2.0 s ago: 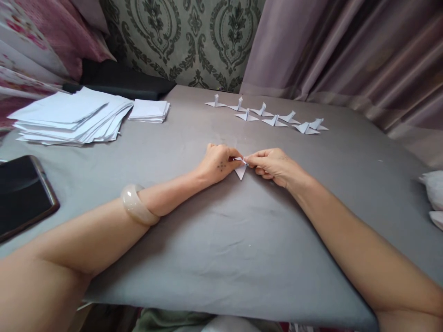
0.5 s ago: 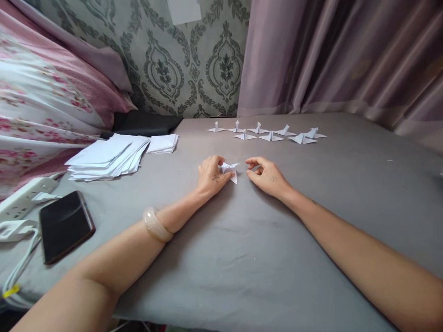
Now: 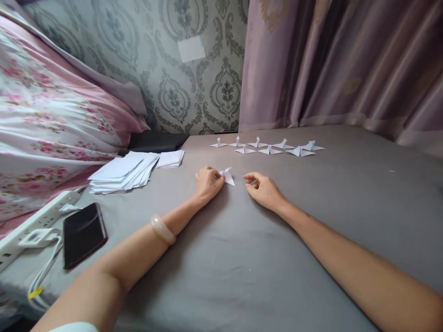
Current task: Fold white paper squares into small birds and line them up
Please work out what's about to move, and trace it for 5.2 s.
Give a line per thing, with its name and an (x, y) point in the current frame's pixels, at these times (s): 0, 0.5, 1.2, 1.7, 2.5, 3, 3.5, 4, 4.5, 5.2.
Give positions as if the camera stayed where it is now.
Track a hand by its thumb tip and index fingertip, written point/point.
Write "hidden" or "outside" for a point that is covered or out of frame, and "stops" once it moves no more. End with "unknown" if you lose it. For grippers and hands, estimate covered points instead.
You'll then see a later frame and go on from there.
white folded paper bird: (228, 176) (223, 147) stops
white paper square: hidden hidden hidden hidden hidden hidden (122, 165) (174, 138) (240, 177) (239, 181)
left hand: (222, 176)/(221, 178) (220, 148)/(217, 149) (222, 151)/(220, 153) (222, 152)/(220, 153) (134, 158)/(136, 154) (129, 170)/(118, 171) (129, 170)/(121, 172) (166, 144)/(165, 142) (229, 171)/(231, 175) (224, 190)/(232, 189)
right hand: (248, 186)/(243, 179) (248, 187)/(242, 183) (248, 187)/(240, 184) (248, 188)/(240, 184) (247, 186)/(243, 184) (245, 187)/(243, 184) (245, 187)/(242, 185) (243, 185)/(241, 182) (248, 174)/(246, 175) (251, 190)/(242, 184)

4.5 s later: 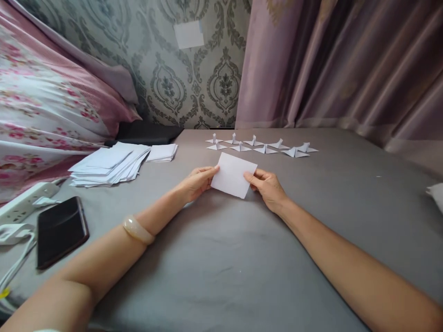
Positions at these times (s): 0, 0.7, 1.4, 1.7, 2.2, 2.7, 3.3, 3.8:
white paper square: (234, 175) (233, 179) (230, 190) stops
left hand: (222, 169)/(224, 174) (216, 189)/(225, 187) (225, 198)/(221, 206) (221, 190)/(217, 198) (220, 189)/(216, 197) (220, 188)/(215, 197) (220, 188)/(214, 196) (219, 188)/(216, 191)
right hand: (242, 173)/(240, 174) (244, 190)/(235, 183) (244, 200)/(240, 201) (243, 190)/(247, 202) (248, 190)/(248, 198) (247, 190)/(250, 199) (247, 190)/(251, 199) (246, 189)/(246, 190)

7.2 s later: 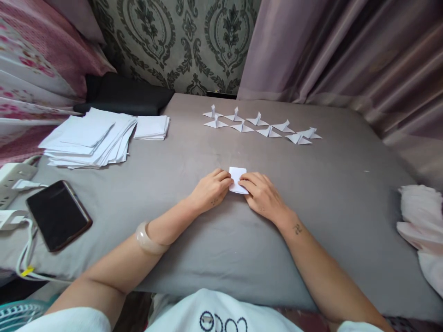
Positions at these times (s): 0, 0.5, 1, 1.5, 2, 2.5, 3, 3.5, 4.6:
left hand: (229, 184)/(234, 185) (232, 181)/(230, 185) (232, 178)/(228, 185) (232, 177)/(226, 185) (230, 177)/(226, 185) (231, 178)/(225, 184) (233, 177)/(233, 181) (226, 182)/(232, 179) (227, 183)/(229, 176)
right hand: (247, 188)/(237, 187) (243, 182)/(243, 189) (242, 179)/(245, 187) (242, 178)/(245, 186) (242, 178)/(245, 187) (242, 178)/(244, 183) (242, 181)/(233, 181) (243, 195)/(230, 184) (251, 195)/(244, 195)

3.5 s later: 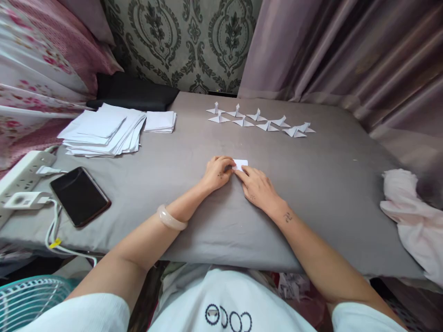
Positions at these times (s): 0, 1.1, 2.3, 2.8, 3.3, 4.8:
left hand: (231, 169)/(236, 167) (232, 170)/(233, 164) (231, 169)/(229, 170) (231, 170)/(231, 169) (231, 165)/(229, 168) (228, 164)/(227, 167)
right hand: (246, 180)/(235, 171) (254, 179)/(247, 180) (243, 172)/(239, 174) (244, 172)/(240, 170) (244, 169)/(241, 171) (245, 167)/(242, 172)

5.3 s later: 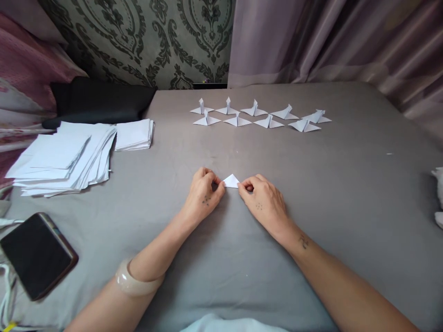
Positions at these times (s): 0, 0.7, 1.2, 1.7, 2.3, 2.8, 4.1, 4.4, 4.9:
left hand: (223, 183)/(221, 187) (220, 185)/(231, 184) (220, 183)/(228, 181) (218, 185)/(220, 185) (203, 182)/(211, 178) (220, 182)/(219, 185) (227, 186)/(225, 189) (232, 192)/(229, 189) (232, 189)/(229, 179)
right hand: (242, 185)/(242, 190) (247, 186)/(249, 189) (238, 192)/(226, 187) (234, 199)/(224, 186) (230, 199)/(220, 185) (241, 199)/(227, 191) (237, 197)/(234, 191) (235, 194)/(234, 193) (240, 189)/(248, 202)

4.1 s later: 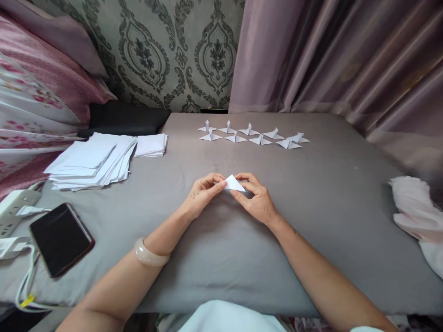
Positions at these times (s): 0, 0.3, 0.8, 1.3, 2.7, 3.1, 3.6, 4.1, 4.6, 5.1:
white paper square: (233, 184) (233, 184) (233, 183) (229, 187) (224, 186) (232, 185) (234, 184) (229, 186) (226, 182) (226, 183)
left hand: (226, 183)/(224, 187) (230, 187)/(227, 186) (230, 186)/(227, 180) (227, 183)/(229, 182) (227, 184)/(224, 190) (228, 187)/(222, 194) (236, 195)/(234, 192) (226, 180)/(226, 180) (219, 179)/(211, 172) (221, 188)/(225, 186)
right hand: (234, 192)/(231, 188) (232, 189)/(231, 190) (236, 186)/(242, 198) (233, 193)/(235, 199) (229, 188)/(229, 185) (229, 184)/(231, 182) (239, 185)/(235, 179) (234, 183)/(237, 176) (241, 181)/(245, 173) (243, 190)/(231, 189)

